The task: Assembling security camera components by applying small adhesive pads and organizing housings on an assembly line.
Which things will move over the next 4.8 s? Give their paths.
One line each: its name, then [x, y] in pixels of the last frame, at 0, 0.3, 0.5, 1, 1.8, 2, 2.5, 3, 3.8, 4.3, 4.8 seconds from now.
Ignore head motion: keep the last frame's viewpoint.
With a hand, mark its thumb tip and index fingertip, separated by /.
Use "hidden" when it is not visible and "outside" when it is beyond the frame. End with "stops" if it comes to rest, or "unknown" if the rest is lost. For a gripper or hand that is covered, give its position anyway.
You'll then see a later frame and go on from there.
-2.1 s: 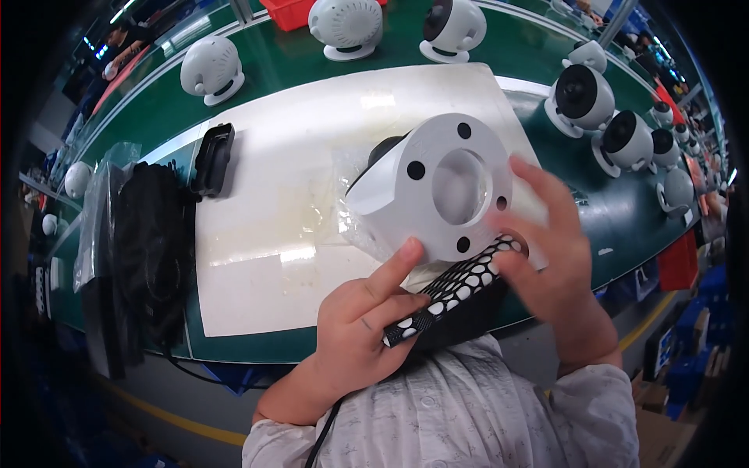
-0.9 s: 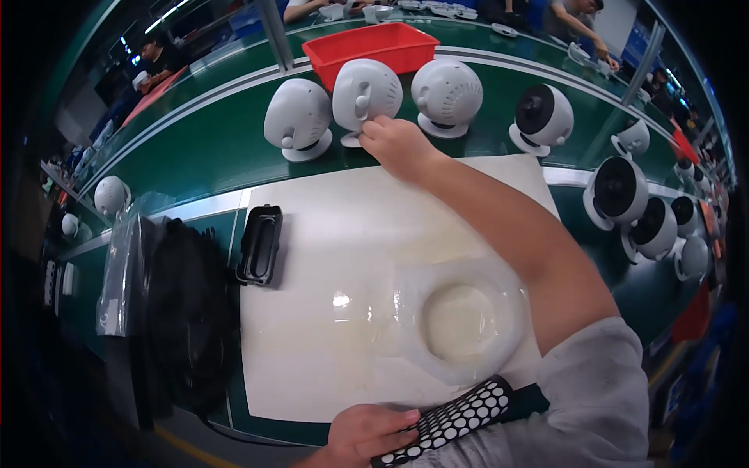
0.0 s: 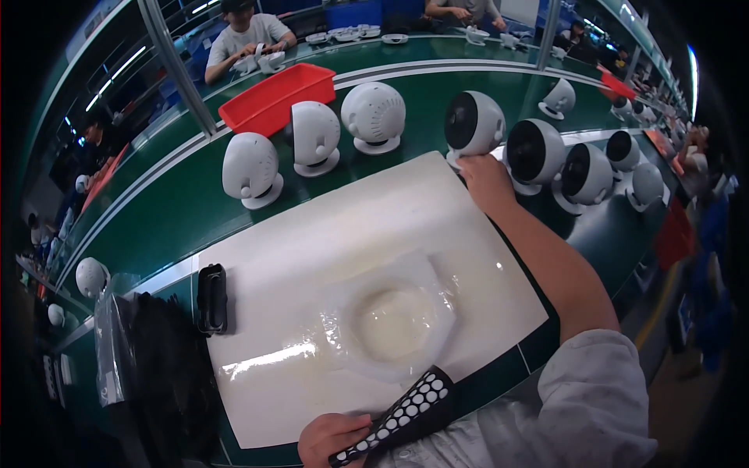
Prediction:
white dome security camera: [474, 124] [508, 170] [527, 178] [515, 186] stops
white dome security camera: [373, 115] [373, 115] [373, 115] [398, 111] [325, 320] [339, 340] [355, 342] stops
white dome security camera: [250, 168] [250, 168] [250, 168] [250, 168] [250, 168] [250, 168] [327, 137] [410, 171] [443, 173] stops
black adhesive pad sheet: [398, 421] [390, 422] [386, 422] [366, 424] [353, 421] [360, 424] [384, 427] [375, 422] [387, 424] [379, 425] [377, 428]
left hand: [372, 436]/[362, 435] [359, 437]/[353, 434] [356, 439]/[349, 432] [340, 440]/[332, 432] [326, 438]/[316, 426] [337, 440]/[324, 434] [353, 450]/[348, 435] [349, 440]/[343, 428] [373, 430]/[357, 429] [363, 432]/[348, 430] [372, 431]/[357, 429]
right hand: [467, 172]/[461, 165] [493, 225]/[488, 207] [507, 231]/[503, 211] [374, 157]/[382, 142] [335, 293]/[341, 284] [357, 325]/[361, 310] [337, 185]/[335, 168] [410, 230]/[412, 208] [421, 411]/[420, 393] [417, 413]/[417, 421] outside/[389, 458]

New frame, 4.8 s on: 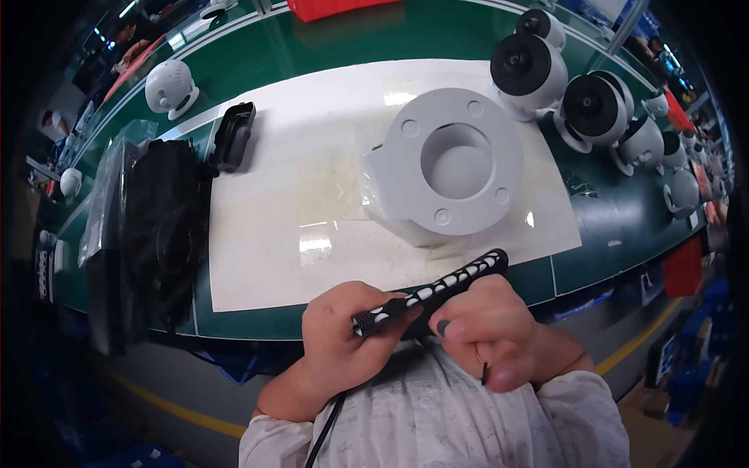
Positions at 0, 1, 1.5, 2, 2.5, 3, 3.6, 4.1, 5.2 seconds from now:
white dome security camera: [445, 166] [464, 162] [453, 177] [445, 164] [458, 167] [457, 163] [457, 165] [464, 163] [447, 10]
black adhesive pad sheet: [428, 300] [462, 290] [460, 288] [462, 290] [463, 289] [462, 290] [464, 291] [468, 290] [411, 296]
left hand: [410, 312]/[396, 303] [425, 299]/[423, 286] [423, 300]/[421, 287] [429, 301]/[426, 282] [433, 298]/[427, 279] [440, 294]/[434, 274] [434, 302]/[437, 282] [431, 296]/[431, 282] [374, 322]/[363, 299]
right hand: [436, 376]/[450, 338] [516, 122]/[530, 24] [524, 157]/[530, 57] [479, 149]/[471, 59] [512, 207]/[526, 188] [492, 227]/[493, 215] [479, 319]/[490, 254] [526, 193]/[530, 184] [432, 50]/[431, 47]

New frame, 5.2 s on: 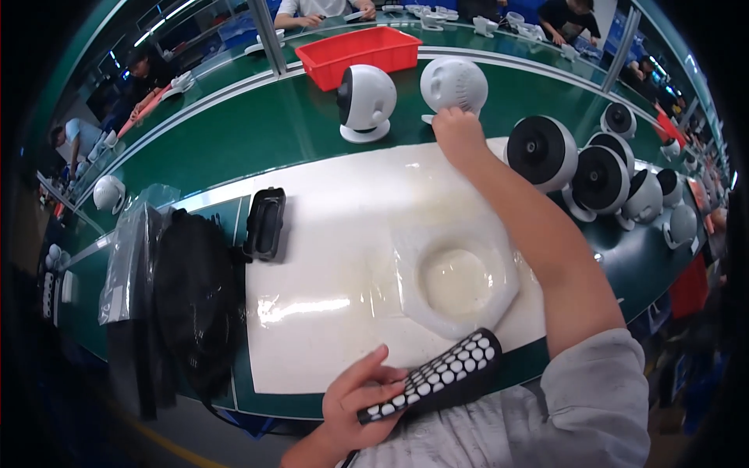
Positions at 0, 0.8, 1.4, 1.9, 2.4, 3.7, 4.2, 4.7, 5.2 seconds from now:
white dome security camera: [454, 89] [593, 113] stops
white dome security camera: [366, 101] [420, 141] [484, 274] [474, 267] [474, 267] [478, 272] [473, 274] [478, 271] [464, 276]
black adhesive pad sheet: [437, 378] [422, 387] [459, 375] [463, 378] [465, 378] [487, 361] [488, 359] [487, 360] [482, 369]
left hand: [404, 400]/[397, 385] [391, 407]/[383, 398] [429, 393]/[424, 380] [432, 386]/[420, 375] [438, 382]/[421, 385] [453, 371]/[455, 365] [455, 369]/[459, 359] [457, 371]/[460, 358] [462, 370]/[466, 359]
right hand: [439, 130]/[438, 125] [400, 150]/[409, 134] [535, 253]/[516, 234] [506, 368]/[527, 329] [512, 358]/[538, 337] [541, 281]/[552, 241] [496, 232]/[497, 151] [516, 281]/[517, 258] [485, 301]/[485, 294]

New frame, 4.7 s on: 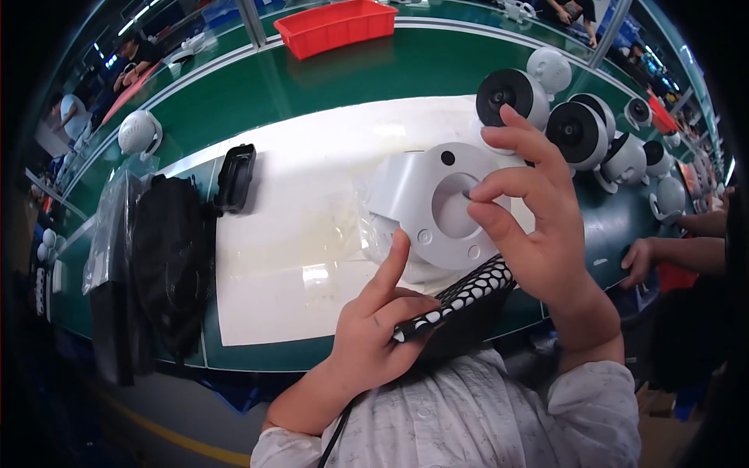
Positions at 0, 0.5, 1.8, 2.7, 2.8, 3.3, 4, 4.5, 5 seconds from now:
white dome security camera: [442, 206] [428, 205] [438, 201] [371, 64] [374, 68] [377, 61] stops
black adhesive pad sheet: [459, 309] [453, 317] [446, 311] [404, 323] [408, 316] [474, 315] [488, 296] [481, 283] [474, 270]
left hand: [427, 321]/[427, 303] [431, 319]/[434, 304] [426, 310]/[425, 297] [344, 347]/[337, 343] [338, 341]/[331, 338] [326, 341]/[313, 331] [297, 314]/[289, 280] [295, 325]/[287, 289] [312, 311]/[305, 286]
right hand: [480, 211]/[478, 183] [447, 232]/[447, 224] [500, 282]/[495, 258] [373, 91]/[376, 92] [377, 106]/[385, 108] [572, 202]/[567, 189] [631, 207]/[636, 207] [640, 201]/[647, 204] [639, 200]/[643, 208]

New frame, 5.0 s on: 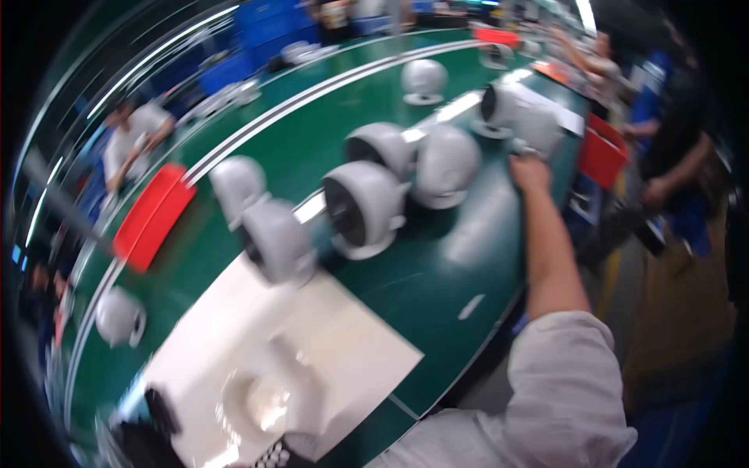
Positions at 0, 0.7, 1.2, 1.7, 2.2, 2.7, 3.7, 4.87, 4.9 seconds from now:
white dome security camera: [119, 317] [119, 317] [119, 317] [119, 317] [119, 317] [119, 317] [177, 235] [91, 419] [95, 424]
white dome security camera: [536, 129] [543, 129] [543, 133] [536, 133] [544, 130] [541, 143] [509, 157] [555, 167] [557, 165]
black adhesive pad sheet: [281, 454] [224, 428] [227, 436] [239, 448] [227, 433] stops
left hand: outside/[238, 465] [171, 393]/[166, 378] [190, 407]/[198, 389] [169, 389]/[188, 387] [185, 325]/[177, 313] [186, 301]/[178, 288] [200, 274]/[190, 258] [133, 446]/[127, 452] [141, 454]/[135, 462]
right hand: [513, 158]/[524, 158] [528, 166]/[534, 161] [515, 195]/[518, 186] [503, 158]/[518, 158] [514, 147]/[530, 146] [544, 146]/[541, 150] [546, 155]/[541, 144] [553, 165]/[550, 152] [556, 164]/[554, 154]

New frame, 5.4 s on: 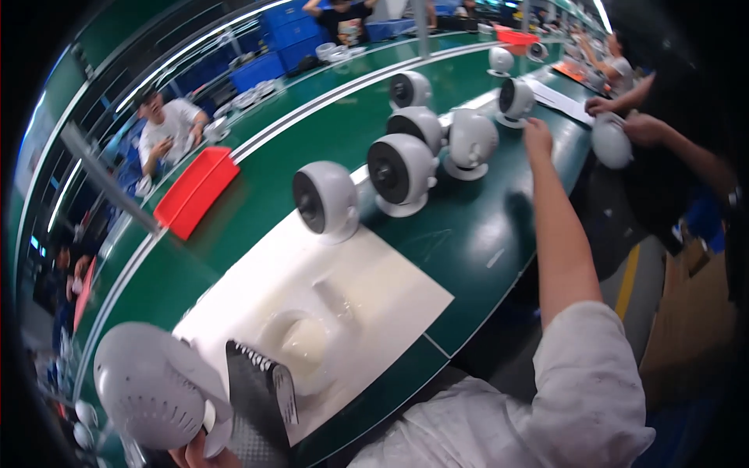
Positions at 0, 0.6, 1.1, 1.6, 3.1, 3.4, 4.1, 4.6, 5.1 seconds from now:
white dome security camera: [158, 386] [220, 370] [277, 344] [251, 360] [275, 340] [275, 340] [277, 341] [276, 344] [295, 340]
black adhesive pad sheet: [260, 404] [260, 404] [270, 405] [223, 456] [345, 404] [342, 404] [365, 378] [376, 375] [376, 379]
left hand: [195, 431]/[188, 432] [282, 389]/[270, 374] [246, 367]/[225, 335] outside [307, 424]/[287, 422] [314, 424]/[297, 422] [323, 399]/[315, 389] [332, 410]/[326, 396] [332, 413]/[326, 398]
right hand: [528, 122]/[528, 118] [308, 387]/[287, 358] [341, 301]/[323, 282] [319, 351]/[301, 325] [351, 392]/[346, 376] [356, 398]/[340, 402] [285, 282]/[244, 230] [285, 305]/[232, 294] [284, 324]/[233, 266]

